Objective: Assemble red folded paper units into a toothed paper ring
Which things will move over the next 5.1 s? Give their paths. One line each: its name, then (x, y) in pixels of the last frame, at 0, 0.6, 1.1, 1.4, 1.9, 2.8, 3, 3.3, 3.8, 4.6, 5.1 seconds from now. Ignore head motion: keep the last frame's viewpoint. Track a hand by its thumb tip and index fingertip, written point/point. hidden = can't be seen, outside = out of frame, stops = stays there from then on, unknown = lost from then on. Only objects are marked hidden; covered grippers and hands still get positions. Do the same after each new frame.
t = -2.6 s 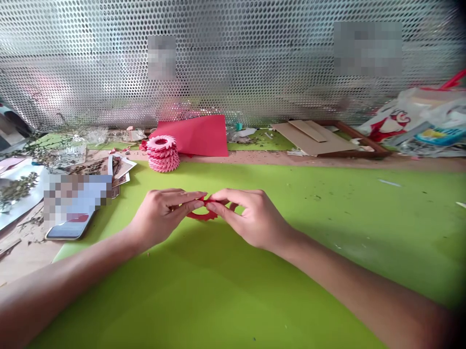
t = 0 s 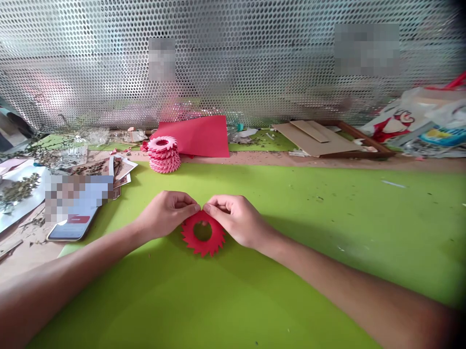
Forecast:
red toothed paper ring: (203, 232) (203, 231) (206, 220) (205, 210) (203, 220) (204, 222) (204, 227) (206, 224) (204, 220) (210, 224) (209, 231)
left hand: (201, 208)/(197, 216) (199, 205)/(194, 214) (199, 206)/(193, 219) (197, 200)/(189, 216) (198, 213)/(199, 196) (199, 208)/(200, 205) (201, 205)/(199, 214) (200, 203)/(195, 216) (198, 200)/(194, 211) (199, 205)/(194, 216) (200, 208)/(194, 220)
right hand: (202, 206)/(205, 219) (205, 206)/(206, 219) (209, 196)/(208, 207) (212, 194)/(213, 212) (205, 200)/(207, 216) (209, 205)/(207, 215) (207, 208)/(204, 212) (206, 205)/(203, 206) (206, 205)/(203, 214) (207, 203)/(204, 210) (205, 208)/(204, 217)

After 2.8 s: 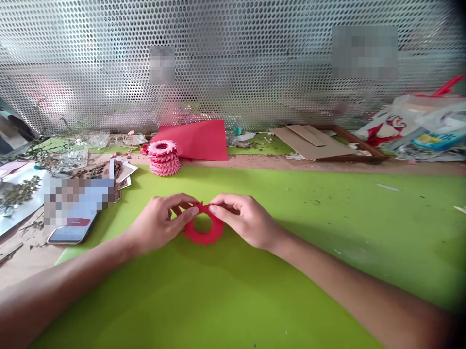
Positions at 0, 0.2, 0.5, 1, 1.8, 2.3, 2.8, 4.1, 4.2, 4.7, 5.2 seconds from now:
red toothed paper ring: (203, 224) (203, 230) (205, 226) (203, 222) (209, 227) (208, 233) (209, 220) (208, 223) (208, 225) (204, 198) (203, 202)
left hand: (198, 211)/(199, 208) (200, 207)/(198, 216) (199, 206)/(194, 218) (197, 203)/(193, 214) (198, 207)/(194, 218) (199, 210)/(193, 222) (202, 207)/(193, 227) (203, 212)/(191, 233) (203, 211)/(190, 232) (200, 195)/(202, 208) (200, 200)/(199, 213)
right hand: (208, 207)/(206, 217) (205, 210)/(203, 214) (204, 207)/(202, 208) (205, 208)/(202, 216) (206, 206)/(203, 212) (204, 211)/(203, 220) (209, 200)/(208, 206) (203, 205)/(203, 215) (203, 205)/(203, 215) (213, 189)/(210, 198) (208, 197)/(210, 206)

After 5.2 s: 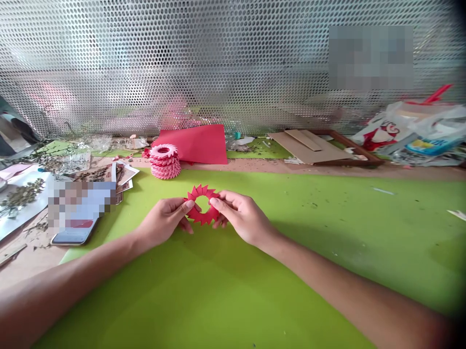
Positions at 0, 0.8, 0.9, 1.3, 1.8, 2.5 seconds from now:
red toothed paper ring: (203, 205) (212, 193) (214, 199) (216, 193) (212, 186) (168, 147)
pink toothed paper ring: (164, 150) (164, 150) (164, 150) (164, 150) (165, 150) (124, 123)
left hand: (200, 203)/(199, 216) (169, 177)/(170, 184) (169, 180)/(170, 186) (152, 160)/(154, 164) (168, 164)/(165, 157) (131, 130)/(130, 135)
right hand: (208, 200)/(209, 209) (219, 187)/(219, 188) (218, 187)/(219, 186) (223, 186)/(217, 184) (219, 192)/(218, 190) (177, 144)/(179, 142)

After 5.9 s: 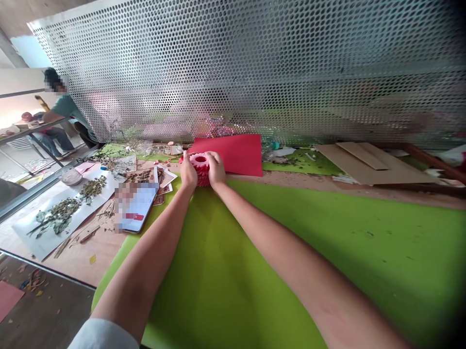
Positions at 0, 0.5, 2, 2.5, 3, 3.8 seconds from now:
red paper sheet: (229, 155) (229, 155) (227, 150) (364, 126) (337, 170) (297, 235)
left hand: (185, 150)/(198, 151) (184, 150)/(200, 152) (196, 146)/(203, 149) (208, 297)/(222, 266) (225, 229)/(225, 219) (254, 273)/(257, 242)
right hand: (207, 152)/(205, 155) (210, 152)/(205, 154) (245, 152)/(248, 154) (408, 131)/(411, 115) unknown

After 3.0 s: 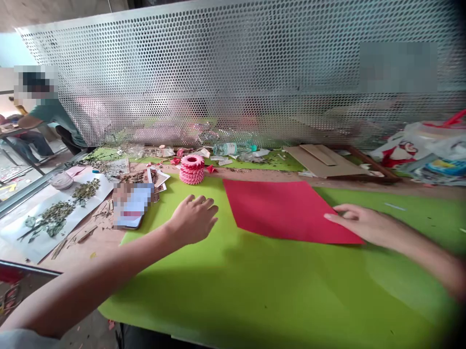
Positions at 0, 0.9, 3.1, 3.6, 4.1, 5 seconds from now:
red paper sheet: (297, 164) (271, 219) (271, 219) (271, 219) (270, 217) (289, 232)
small red folded paper pieces: (211, 170) (212, 167) (210, 181) stops
left hand: (215, 219)/(214, 211) (240, 252)/(241, 228) (225, 240)/(231, 231) (226, 242)/(229, 231) (225, 239)/(229, 225) (210, 208)/(209, 198)

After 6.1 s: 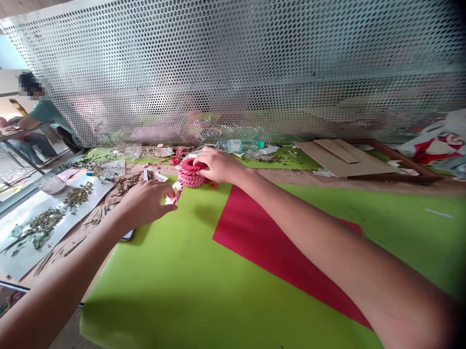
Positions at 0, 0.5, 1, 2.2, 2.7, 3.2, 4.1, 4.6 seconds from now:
red toothed paper ring: (194, 165) (212, 143) (194, 208) (196, 203) (219, 236) (221, 234) (221, 234) (211, 229)
red toothed paper ring: (194, 169) (212, 147) (193, 212) (197, 208) (230, 261) stops
pink toothed paper ring: (173, 193) (175, 152) (196, 163) stops
red paper sheet: (288, 242) (288, 242) (288, 242) (288, 242) (288, 242) (288, 242) (288, 242) (306, 240)
left hand: (177, 204)/(173, 200) (182, 163)/(175, 159) (202, 166)/(195, 165) (194, 218)/(196, 212) (214, 218)/(221, 220) (220, 218)/(218, 228) (222, 218)/(220, 228) (212, 208)/(209, 218)
right hand: (199, 170)/(194, 167) (221, 149)/(213, 145) (200, 216)/(194, 216) (233, 187)/(231, 188) (222, 229)/(222, 225) (224, 220)/(224, 231) (224, 221)/(232, 237) (245, 197)/(241, 197)

